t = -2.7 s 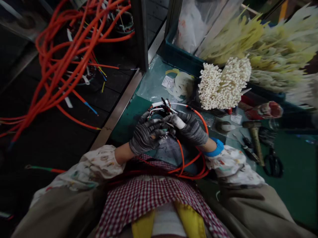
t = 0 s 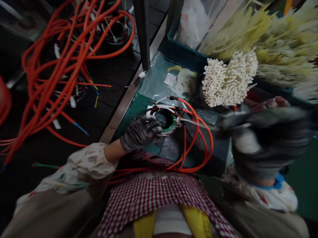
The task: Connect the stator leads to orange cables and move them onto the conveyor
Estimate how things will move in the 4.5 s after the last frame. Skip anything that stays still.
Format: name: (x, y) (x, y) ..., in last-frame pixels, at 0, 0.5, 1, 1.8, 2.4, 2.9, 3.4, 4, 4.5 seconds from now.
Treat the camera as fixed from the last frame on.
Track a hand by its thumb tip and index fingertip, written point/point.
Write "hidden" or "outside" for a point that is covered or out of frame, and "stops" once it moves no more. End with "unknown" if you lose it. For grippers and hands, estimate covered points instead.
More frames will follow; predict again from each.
stator with orange cables: (164, 120) (165, 121) (165, 121) (164, 122) (158, 118) (161, 119) (164, 119) (173, 131) (177, 129)
black-handled screwdriver: (253, 147) (253, 147) (253, 147) (253, 147) (253, 147) (252, 145) (242, 168) (191, 145) (192, 146)

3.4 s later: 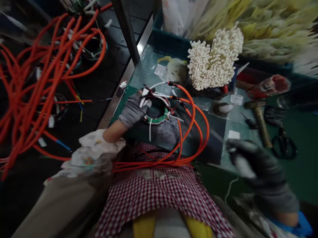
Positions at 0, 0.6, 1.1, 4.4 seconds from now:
stator with orange cables: (156, 110) (162, 119) (166, 116) (174, 112)
black-handled screwdriver: (234, 151) (181, 132) (182, 131) (248, 140)
left hand: (150, 101)/(149, 93) (171, 129)/(162, 111) (171, 126)/(170, 109) (174, 115)/(174, 98)
right hand: (226, 151)/(219, 142) (184, 142)/(177, 131) (187, 140)/(177, 133) (192, 123)/(191, 114)

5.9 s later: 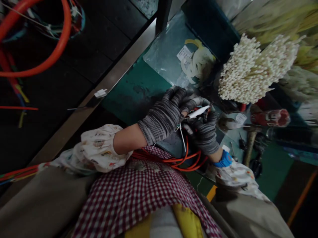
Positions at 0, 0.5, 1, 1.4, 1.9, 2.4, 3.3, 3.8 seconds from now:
stator with orange cables: (191, 111) (185, 108) (176, 110) (170, 111) (170, 110) (176, 111) (161, 111) (167, 112)
small white glue bottle: (233, 124) (233, 124) (233, 124) (233, 124) (233, 124) (209, 128) (163, 135) (175, 136)
left hand: (183, 116)/(197, 103) (188, 117)/(186, 90) (177, 119)/(180, 93) (176, 125)/(172, 103) (174, 123)/(171, 104) (179, 117)/(185, 96) (148, 116)/(151, 96) (159, 118)/(162, 97)
right hand: (182, 123)/(188, 108) (182, 107)/(185, 95) (174, 132)/(174, 130) (170, 131)/(166, 130) (170, 138)/(165, 135) unknown

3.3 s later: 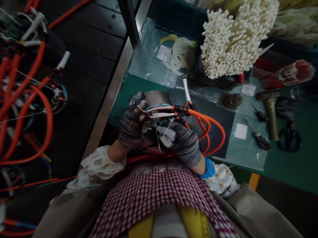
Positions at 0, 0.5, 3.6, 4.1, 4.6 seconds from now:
stator with orange cables: (158, 112) (162, 111) (47, 6) (34, 9) (20, 13)
small white glue bottle: (167, 133) (178, 131) hidden hidden hidden
left hand: (147, 121)/(145, 102) (157, 119)/(154, 99) (96, 153)/(95, 153) unknown
right hand: (160, 134)/(160, 129) (169, 129)/(169, 127) unknown

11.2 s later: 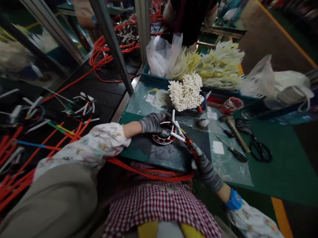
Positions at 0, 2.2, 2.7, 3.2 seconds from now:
stator with orange cables: (163, 131) (154, 132) stops
left hand: (166, 134)/(171, 119) (139, 130)/(141, 132) (151, 155)/(160, 156) (193, 196)/(199, 196)

